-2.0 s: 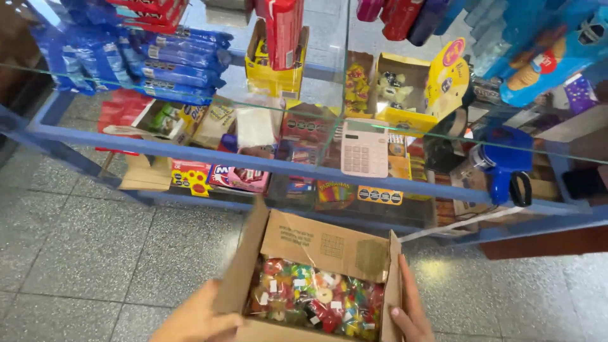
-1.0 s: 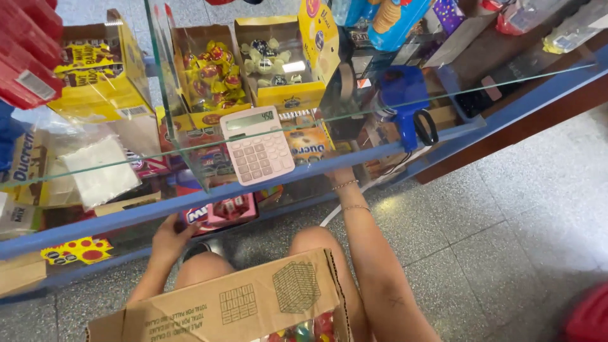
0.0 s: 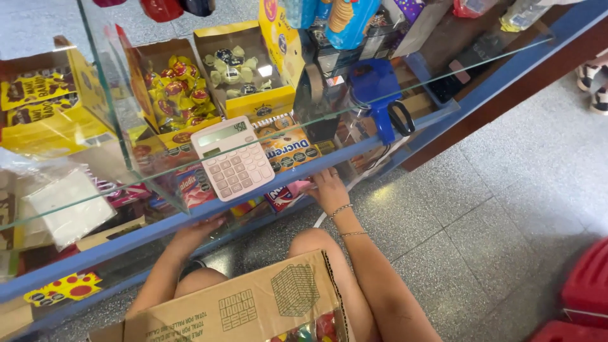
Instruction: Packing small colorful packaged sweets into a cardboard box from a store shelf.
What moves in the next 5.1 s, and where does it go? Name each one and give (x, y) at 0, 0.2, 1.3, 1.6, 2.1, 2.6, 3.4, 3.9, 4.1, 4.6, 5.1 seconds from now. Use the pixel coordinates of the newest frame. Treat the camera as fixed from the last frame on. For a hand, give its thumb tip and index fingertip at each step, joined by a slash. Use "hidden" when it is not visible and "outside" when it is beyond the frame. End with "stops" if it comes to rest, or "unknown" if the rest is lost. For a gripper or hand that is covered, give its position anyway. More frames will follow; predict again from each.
cardboard box of sweets: (237, 323) (237, 323) (237, 323) (251, 339) (260, 331) outside outside stops
pink candy carton: (290, 193) (301, 182) (341, 173) stops
small bag of multicolored sweets: hidden hidden hidden hidden hidden hidden (344, 292) (321, 328) (315, 330) (138, 124) hidden
left hand: (231, 217)/(229, 210) (171, 277)/(173, 251) outside outside outside/(150, 317) outside/(177, 333) (322, 320)/(317, 312) (324, 336)/(322, 312) (317, 335)/(312, 303) (114, 111)/(77, 89) outside
right hand: (307, 193)/(312, 177) (315, 186)/(326, 175) outside outside/(295, 322) (298, 280)/(307, 263) (303, 289)/(310, 268) (345, 293)/(345, 271) (344, 290)/(315, 283) (327, 317)/(317, 279) (351, 328)/(335, 312) (366, 332)/(353, 327)

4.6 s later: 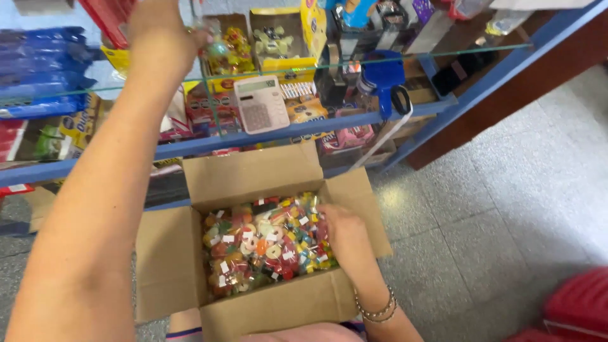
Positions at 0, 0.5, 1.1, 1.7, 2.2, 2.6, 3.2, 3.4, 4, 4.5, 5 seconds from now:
small bag of multicolored sweets: (215, 46) hidden hidden hidden hidden hidden hidden hidden (171, 28) stops
small bag of multicolored sweets: hidden (323, 234) (214, 45) hidden hidden hidden hidden hidden (200, 27) stops
small bag of multicolored sweets: hidden hidden hidden hidden (220, 183) (233, 209) (259, 218) (264, 221) (249, 120) hidden hidden
left hand: (205, 32)/(189, 13) (323, 259)/(319, 249) (242, 38)/(231, 34) (261, 279)/(257, 274) (220, 187)/(231, 167) (237, 225)/(238, 199) (253, 224)/(264, 212) (260, 229)/(271, 220) (265, 141)/(259, 104) (266, 185)/(262, 186) (228, 220)/(237, 211)
right hand: (327, 221)/(318, 209) (337, 225)/(329, 224) (299, 221)/(294, 202) (309, 215)/(298, 213) (328, 207)/(318, 197) (301, 224)/(305, 210) (308, 215)/(304, 206) (302, 218)/(299, 213) (309, 218)/(301, 204) (317, 215)/(309, 206) (280, 241)/(275, 229)

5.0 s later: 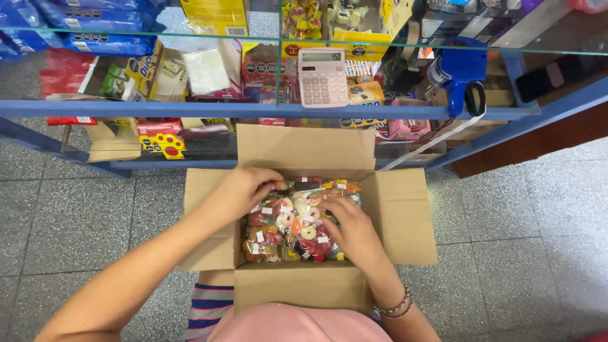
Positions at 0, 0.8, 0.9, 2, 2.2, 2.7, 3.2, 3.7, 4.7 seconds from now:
bag of green and orange gummies: hidden (326, 204) (319, 213) (401, 116) (407, 5) (391, 7) (377, 8) (364, 10) (364, 10)
bag of red and orange gummies: hidden hidden hidden (315, 129) outside hidden hidden hidden hidden
left hand: (274, 187)/(283, 180) (316, 223)/(329, 211) (307, 227)/(314, 204) (315, 134)/(329, 125) (365, 3)/outside (282, 199)/(289, 202) (289, 255)/(288, 245) (300, 209)/(309, 188) (301, 210)/(301, 202)
right hand: (320, 219)/(318, 207) (342, 195)/(313, 191) (337, 203)/(326, 188) (410, 104)/(405, 76) outside (383, 167)/(375, 149) (341, 225)/(336, 209) (406, 103)/(413, 86) (308, 224)/(309, 190)

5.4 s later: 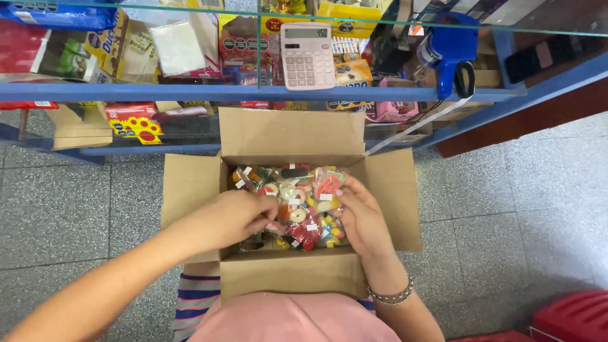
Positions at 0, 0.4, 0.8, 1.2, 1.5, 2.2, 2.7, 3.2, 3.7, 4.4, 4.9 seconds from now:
bunch of ring gummy bags: (328, 190) (310, 203) (341, 189) (323, 203) (342, 191) (332, 197) (354, 192) (346, 187) (334, 196) outside hidden
left hand: (266, 223)/(267, 221) (314, 184)/(314, 176) (287, 208)/(292, 193) (325, 201)/(334, 183) (279, 191)/(285, 183) (338, 187)/(337, 167) (291, 190)/(291, 180) (355, 211)/(355, 198) (338, 207)/(338, 180) outside (222, 120)/(228, 116)
right hand: (335, 193)/(332, 180) (332, 190)/(319, 179) (355, 188)/(351, 176) (350, 188)/(330, 174) (353, 192)/(343, 174) (353, 196)/(338, 176) (364, 198)/(360, 178) (366, 197)/(350, 181) (354, 210)/(352, 171) (341, 204)/(344, 174) (342, 215)/(334, 200)

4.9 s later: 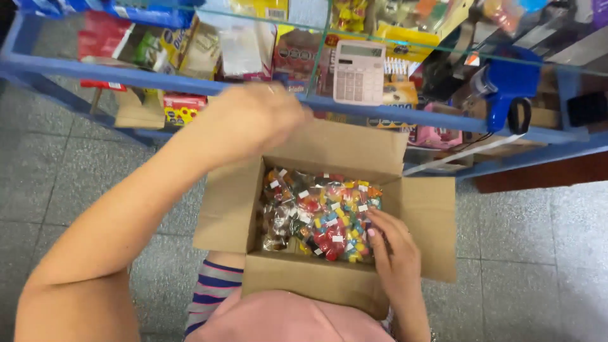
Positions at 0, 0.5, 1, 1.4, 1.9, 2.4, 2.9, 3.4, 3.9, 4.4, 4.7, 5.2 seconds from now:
bunch of red and black gummy bags: hidden hidden hidden hidden (367, 228) (384, 214) (435, 223) (429, 219) (398, 211) (382, 212) (374, 211) (352, 199)
left hand: (278, 123)/(284, 120) (276, 178)/(280, 185) (327, 188)/(337, 189) (330, 204)/(342, 201) (365, 220)/(365, 204) (348, 239)/(353, 223) (382, 234)/(385, 236) (387, 227)/(395, 209) (348, 166)/(350, 163) (333, 189)/(327, 185) (362, 205)/(360, 204) (356, 193)/(363, 182)
right hand: (374, 232)/(368, 216) (400, 223)/(392, 212) (384, 221)/(414, 196) (391, 220)/(406, 201) (361, 233)/(364, 209) (403, 217)/(392, 199) (442, 228)/(437, 209) (435, 223)/(434, 204) (411, 213)/(402, 192) (386, 214)/(387, 195) (391, 208)/(378, 189) (354, 211)/(371, 182)

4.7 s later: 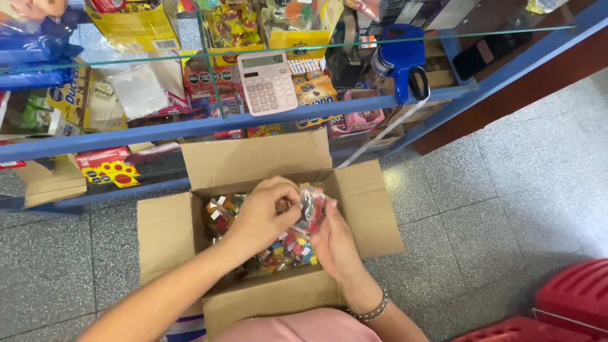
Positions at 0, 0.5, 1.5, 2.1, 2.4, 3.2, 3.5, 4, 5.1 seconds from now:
bunch of red and black gummy bags: (312, 209) (286, 204) outside hidden hidden hidden hidden hidden hidden
bag of colorful cube candies: hidden hidden hidden (293, 240) (293, 240) (293, 240) (293, 240) (293, 240) (291, 206)
left hand: (296, 208)/(295, 207) (287, 199)/(293, 184) outside (145, 173)/(152, 153) (214, 233)/(214, 242) (198, 189)/(201, 174) (203, 195)/(194, 170) (267, 228)/(270, 215) (276, 216)/(283, 193)
right hand: (327, 200)/(312, 186) (289, 217)/(300, 183) (315, 206)/(322, 181) (311, 233)/(305, 214) (307, 226)/(303, 216) (322, 213)/(323, 188) (338, 206)/(357, 181) (317, 221)/(316, 212) (299, 200)/(302, 191)

